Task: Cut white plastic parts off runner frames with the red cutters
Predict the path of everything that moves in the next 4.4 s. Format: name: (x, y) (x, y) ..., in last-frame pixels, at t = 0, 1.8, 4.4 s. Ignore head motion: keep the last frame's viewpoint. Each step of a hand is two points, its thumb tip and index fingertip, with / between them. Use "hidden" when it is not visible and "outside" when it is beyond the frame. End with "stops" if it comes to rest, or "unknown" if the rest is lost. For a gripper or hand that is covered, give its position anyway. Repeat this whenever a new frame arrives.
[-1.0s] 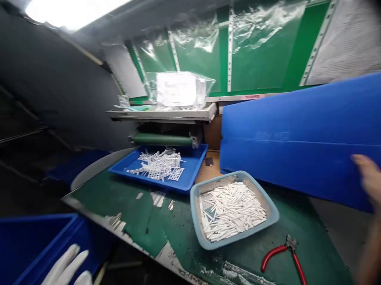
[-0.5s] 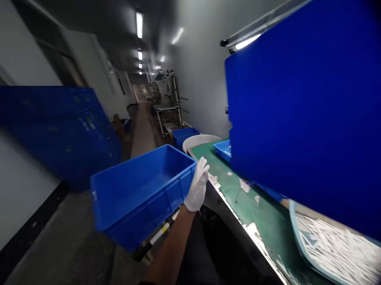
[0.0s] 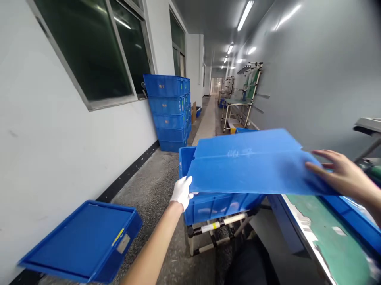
blue corrugated plastic sheet: (250, 162) (214, 191) hidden
left hand: (194, 175)/(194, 179) (186, 187)/(191, 184) unknown
right hand: (310, 167)/(315, 155) (213, 184)/(212, 177) unknown

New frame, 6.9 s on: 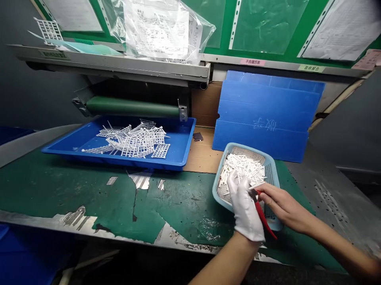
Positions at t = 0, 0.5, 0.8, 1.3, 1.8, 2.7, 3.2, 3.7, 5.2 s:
red-handled cutters: (261, 207) (246, 215) (242, 209) (240, 198) (233, 196) (230, 177) (239, 168) (235, 194) (251, 185)
white plastic grid frame: hidden hidden (227, 201) (222, 194) (216, 194) (209, 191) (205, 190) (205, 195) (233, 186)
light blue basket of white sticks: (246, 180) (237, 185) stops
left hand: (242, 177)/(236, 168) (223, 188)/(219, 180) (216, 188)/(219, 177) (211, 181)/(215, 173) (202, 185)/(207, 171) unknown
right hand: (260, 193)/(252, 195) (249, 208)/(239, 199) (257, 230)/(237, 191) (248, 207)/(231, 188) (243, 206)/(234, 188) (237, 190)/(233, 170) (243, 177)/(245, 167) (236, 202)/(236, 183) (251, 190)/(256, 181)

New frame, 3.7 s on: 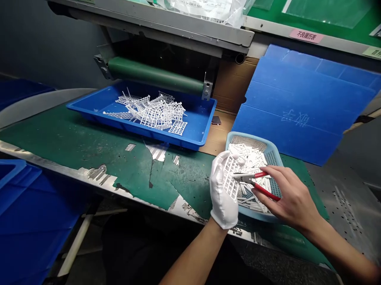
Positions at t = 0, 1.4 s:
red-handled cutters: (256, 181) (272, 176)
white plastic grid frame: (231, 176) (254, 174)
left hand: (219, 164)/(229, 153) (258, 159)/(261, 154)
right hand: (256, 190)/(261, 170) (272, 181)/(277, 174)

